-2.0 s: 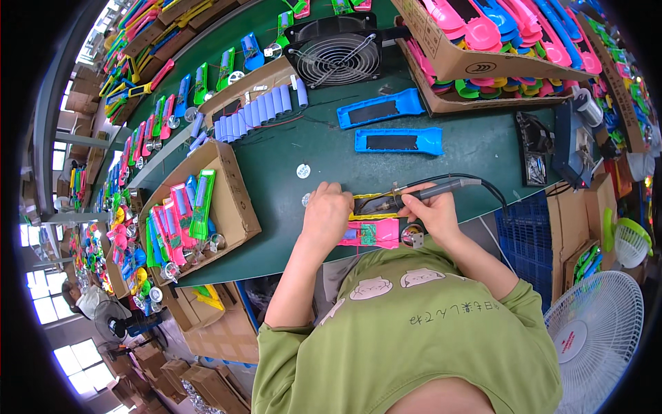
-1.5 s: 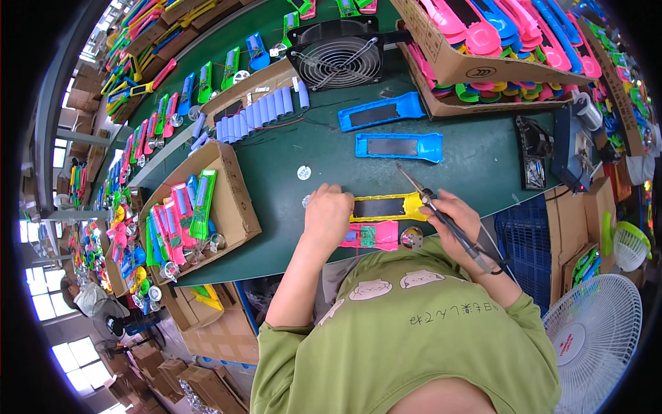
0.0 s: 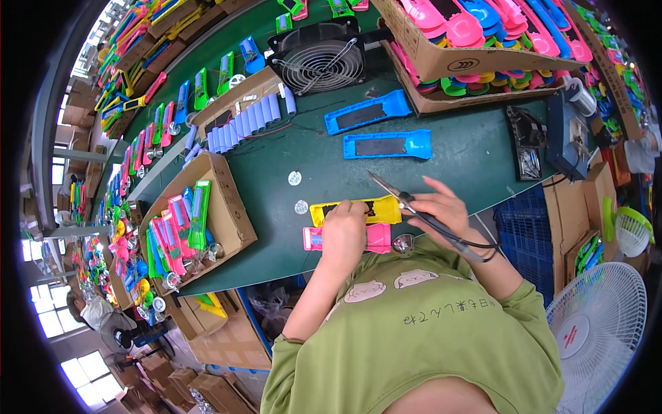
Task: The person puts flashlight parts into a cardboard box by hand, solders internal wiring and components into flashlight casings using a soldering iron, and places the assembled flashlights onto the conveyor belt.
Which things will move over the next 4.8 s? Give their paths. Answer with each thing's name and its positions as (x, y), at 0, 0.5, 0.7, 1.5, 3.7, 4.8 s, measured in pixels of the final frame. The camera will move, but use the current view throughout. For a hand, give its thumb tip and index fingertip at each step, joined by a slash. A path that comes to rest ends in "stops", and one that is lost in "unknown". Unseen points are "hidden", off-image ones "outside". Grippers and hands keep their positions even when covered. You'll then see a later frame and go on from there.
soldering iron: (422, 212) (436, 199) (436, 199) (391, 222) (446, 224) (448, 234)
yellow flashlight casing with solar panel: (357, 211) (357, 210) (357, 209) (356, 207) (360, 189) (360, 189)
pink flashlight casing with battery and circuit board: (348, 238) (348, 238) (348, 238) (351, 237) (362, 218) (359, 220)
right hand: (410, 222)/(413, 205) (422, 205)/(421, 196) (420, 206)/(419, 197) (385, 254)/(385, 209) (430, 227)/(432, 214) (430, 236)/(434, 224)

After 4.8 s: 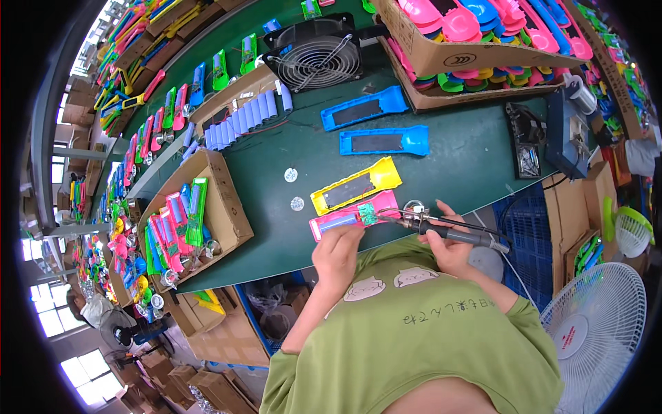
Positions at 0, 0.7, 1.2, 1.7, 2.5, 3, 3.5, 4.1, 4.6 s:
soldering iron: (445, 232) (447, 226) (443, 223) (452, 218) (420, 159) (435, 173) (437, 184) stops
yellow flashlight casing with solar panel: (356, 185) (356, 185) (356, 185) (356, 185) (349, 181) (335, 190) (260, 3) (287, 3) (287, 3)
pink flashlight casing with battery and circuit board: (355, 216) (355, 215) (355, 214) (356, 214) (351, 210) (355, 199) (273, 3) outside outside
blue flashlight casing with solar panel: (384, 141) (384, 141) (384, 141) (384, 141) (384, 141) (397, 154) (394, 167) stops
green flashlight casing with battery and circuit board: (310, 8) (310, 8) (310, 8) (310, 8) (310, 8) (310, 8) (310, 8) outside outside
left hand: (357, 236)/(357, 229) (362, 225)/(362, 222) (363, 221)/(362, 221) (365, 222)/(363, 221) (308, 190)/(311, 179) (329, 224)/(304, 216) (272, 16)/(252, 23) (342, 16)/(352, 12) outside
right hand: (426, 233)/(431, 222) (429, 227)/(432, 216) (424, 226)/(427, 216) (435, 221)/(435, 209) (425, 169)/(417, 147) (429, 181)/(430, 163) (429, 191)/(432, 171) stops

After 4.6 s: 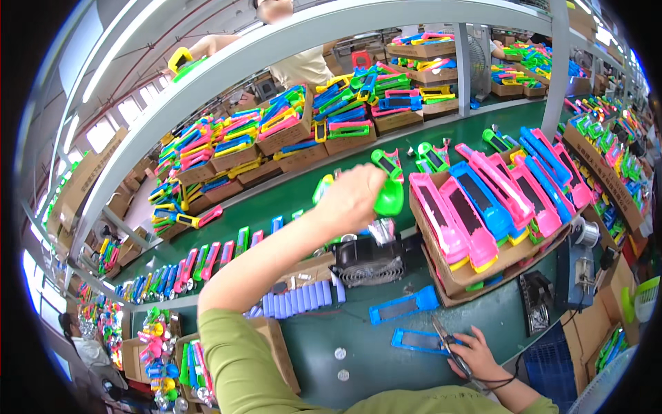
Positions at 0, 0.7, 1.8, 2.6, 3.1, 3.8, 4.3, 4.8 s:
soldering iron: (455, 357) (455, 350) (432, 365) (449, 372) (446, 372) (437, 378) (458, 363) (456, 364)
blue flashlight casing with solar panel: (424, 342) (424, 329) (393, 371) (400, 372) (399, 374) (389, 378) stops
green flashlight casing with battery and circuit board: (385, 196) (387, 397) (383, 402) stops
left hand: (370, 207)/(380, 182) (401, 391)/(407, 380) (368, 376)/(369, 375) (368, 376)/(369, 376) (368, 376)/(372, 371) (396, 383)/(398, 381) (394, 379)/(395, 377) unknown
right hand: (452, 362)/(451, 350) (453, 348)/(447, 339) (416, 370)/(417, 366) (439, 380)/(444, 365) (433, 379)/(437, 361) (425, 385)/(430, 368) (446, 370)/(446, 362) (443, 371)/(444, 364)

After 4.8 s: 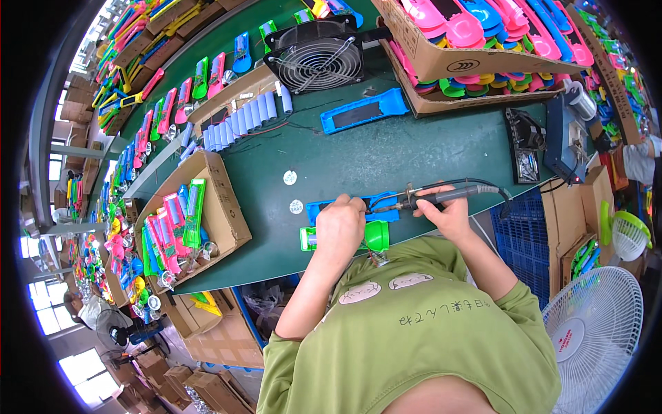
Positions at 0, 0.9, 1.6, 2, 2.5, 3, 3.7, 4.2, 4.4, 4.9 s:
soldering iron: (434, 198) (393, 219) (433, 239) (440, 235) (441, 232) (445, 233) (445, 230) (443, 225) (439, 224) (448, 222)
blue flashlight casing with solar panel: (354, 208) (354, 202) (354, 188) stops
green flashlight casing with battery and circuit board: (344, 237) (358, 231) (350, 217) (353, 219) (354, 217) (354, 218) (352, 219) (356, 216) stops
right hand: (419, 204)/(419, 196) (388, 244)/(386, 205) (412, 242)/(418, 229) (420, 234)/(426, 225) (420, 231)/(424, 220) (426, 233)/(432, 222) (425, 231)/(429, 220) (424, 229)/(427, 219) (419, 227)/(422, 217) (430, 226)/(431, 215)

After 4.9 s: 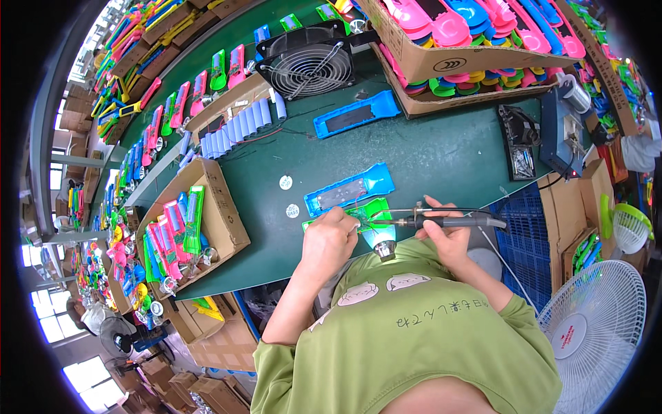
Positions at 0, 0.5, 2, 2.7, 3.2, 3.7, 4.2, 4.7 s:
soldering iron: (443, 221) (400, 156) (415, 185) (422, 185) (426, 171) (411, 200) (414, 212) (405, 180)
blue flashlight casing with solar panel: (349, 189) (347, 189) (279, 13) (287, 7) stops
blue flashlight casing with solar panel: (357, 115) (354, 114) (390, 169) (390, 163) (386, 153) (365, 198) (365, 199) (358, 203)
green flashlight casing with battery and circuit board: (352, 218) (355, 217) (291, 4) (302, 6) stops
green flashlight casing with battery and circuit board: (291, 23) (291, 23) (291, 23) (363, 96) (340, 222) (342, 231) stops
left hand: (351, 229)/(353, 225) (341, 215)/(341, 205) (285, 25)/(280, 14) (310, 113)/(339, 62) (363, 225)/(361, 196) (373, 225)/(384, 210) (330, 207)/(331, 204) (328, 209)/(329, 208)
right hand: (424, 226)/(425, 215) (405, 156)/(392, 141) (420, 192)/(408, 175) (422, 189)/(413, 168) (425, 172)/(417, 155) (403, 207)/(399, 189) (401, 216)/(400, 198) (386, 186)/(385, 183)

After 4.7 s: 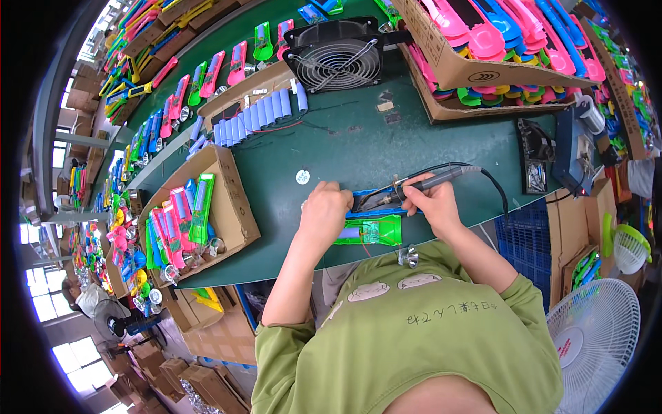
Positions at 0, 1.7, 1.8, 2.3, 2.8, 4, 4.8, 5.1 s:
soldering iron: (424, 184) (439, 200) (438, 199) (460, 189) (442, 187) (409, 203) (453, 234) (451, 231)
blue flashlight casing with solar panel: (372, 203) (380, 202) (379, 202) (365, 204) (366, 203) (368, 188) (370, 182) (370, 182)
green flashlight casing with battery and circuit board: (364, 231) (364, 231) (364, 231) (364, 231) (364, 231) (377, 215) (372, 212) (371, 213)
left hand: (344, 207)/(345, 206) (381, 225)/(385, 216) (381, 223)/(384, 214) (370, 206)/(373, 205) (371, 204)/(372, 203) (366, 239)/(375, 223) (374, 224)/(369, 222) (372, 226)/(370, 224)
right hand: (405, 189)/(404, 186) (419, 213)/(427, 180) (418, 212)/(427, 180) (442, 199)/(446, 184) (428, 193)/(429, 186) (400, 228)/(404, 185) (437, 234)/(443, 222) (435, 231)/(440, 218)

